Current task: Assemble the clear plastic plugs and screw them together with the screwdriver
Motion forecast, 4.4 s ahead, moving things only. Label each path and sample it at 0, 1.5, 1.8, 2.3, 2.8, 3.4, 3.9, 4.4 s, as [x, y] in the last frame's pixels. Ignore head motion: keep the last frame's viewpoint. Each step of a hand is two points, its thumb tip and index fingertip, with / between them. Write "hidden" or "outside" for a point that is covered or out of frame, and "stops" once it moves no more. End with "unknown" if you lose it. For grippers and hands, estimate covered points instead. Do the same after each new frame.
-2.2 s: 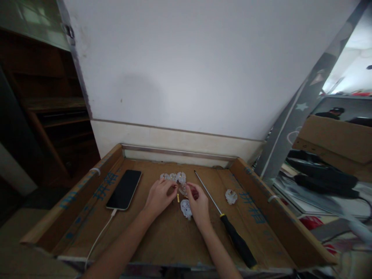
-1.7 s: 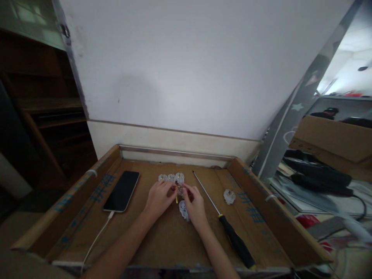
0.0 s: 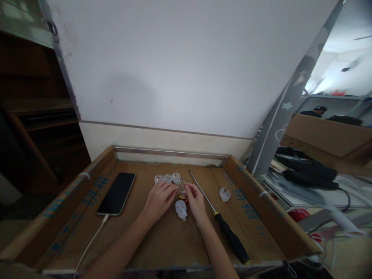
clear plastic plug body: [182, 189] [193, 187] [191, 187] [191, 185] [183, 185] [182, 185] [181, 184] [181, 188]
small brass prong: [182, 198] [182, 198] [183, 198] [183, 196] [181, 189] hidden hidden hidden
left hand: [175, 190]/[179, 189] [178, 199]/[183, 200] [181, 196]/[181, 195] [181, 197]/[181, 196] [180, 190]/[181, 189] [179, 186]/[179, 187] [180, 188]/[181, 188] [179, 186]/[181, 180]
right hand: [186, 184]/[184, 184] [194, 185]/[194, 181] [194, 184]/[193, 182] [193, 183]/[193, 181] [183, 188]/[185, 183] [182, 188]/[184, 184] [182, 188]/[184, 184] [187, 186]/[184, 185]

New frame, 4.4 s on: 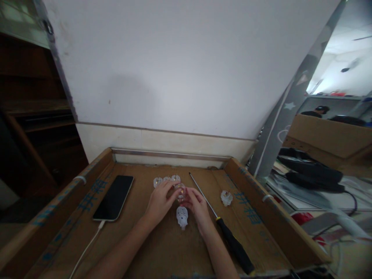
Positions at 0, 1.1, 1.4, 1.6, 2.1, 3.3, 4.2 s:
whitish plastic plug cover: [182, 217] [174, 196] [175, 196] [176, 195] [178, 189] [178, 191] [180, 192]
left hand: [179, 191]/[180, 184] [178, 209]/[175, 189] [176, 205]/[176, 187] [177, 206]/[179, 188] [177, 198]/[177, 182] [177, 192]/[179, 190] [176, 193]/[179, 191]

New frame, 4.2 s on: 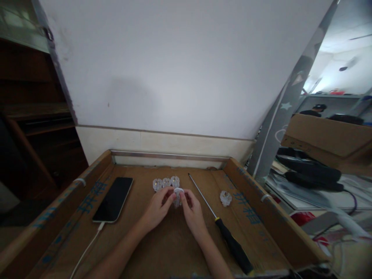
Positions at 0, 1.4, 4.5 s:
clear plastic plug body: [178, 197] [163, 186] [174, 212]
left hand: [175, 194]/[178, 192] [161, 181]/[162, 176] [178, 208]/[177, 202]

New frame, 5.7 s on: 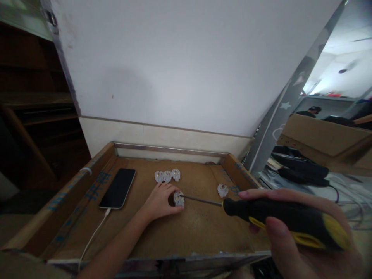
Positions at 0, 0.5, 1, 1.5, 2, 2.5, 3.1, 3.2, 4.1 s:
black and yellow screwdriver: [256, 212] [255, 212] [252, 211] [252, 211] [248, 210] [237, 202] [206, 161] [205, 161] [203, 159]
right hand: [256, 211]/[267, 193] [257, 215]/[267, 197] [254, 212]/[266, 195] [252, 210]/[262, 192] [251, 206]/[259, 192] [233, 195]/[245, 182] [222, 128]/[209, 123] [213, 130]/[208, 131] [195, 126]/[203, 131]

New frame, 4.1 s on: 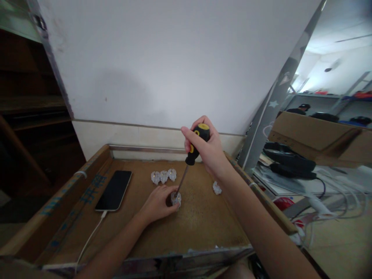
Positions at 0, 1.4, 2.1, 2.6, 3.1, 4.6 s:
black and yellow screwdriver: [191, 157] [187, 157] [183, 158] [184, 161] [194, 163] [187, 162]
right hand: [182, 127]/[191, 131] [178, 117]/[184, 131] [171, 119]/[176, 128] [181, 119]/[174, 130] [202, 127]/[189, 129] [188, 133]/[188, 123]

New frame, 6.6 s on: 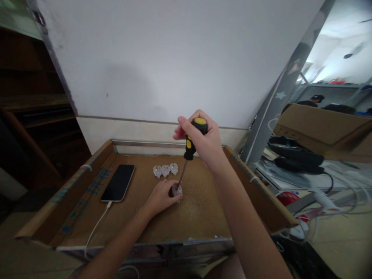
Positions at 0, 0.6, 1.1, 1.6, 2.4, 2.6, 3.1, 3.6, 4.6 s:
black and yellow screwdriver: [189, 153] [190, 155] [194, 157] [193, 160] [228, 167] [225, 167] [231, 169] [219, 169] [254, 183]
clear plastic plug body: [177, 191] [178, 191] [177, 191] [177, 192] [175, 189] [185, 178] [183, 167] [183, 168] [181, 170]
clear plastic plug: [219, 181] [219, 181] [219, 181] [219, 181] [219, 181] [219, 181] [219, 181] [208, 183] [187, 188]
left hand: [180, 195]/[181, 184] [180, 194]/[181, 185] [180, 194]/[181, 185] [180, 195]/[181, 185] [178, 193]/[179, 182] [189, 182]/[189, 174] [181, 169]/[180, 167] unknown
right hand: [180, 115]/[188, 127] [183, 118]/[189, 125] [189, 122]/[195, 129] [189, 127]/[193, 139] [241, 134]/[242, 144] [234, 132]/[234, 143] [243, 140]/[242, 150] [219, 144]/[221, 152] [277, 163]/[273, 172]

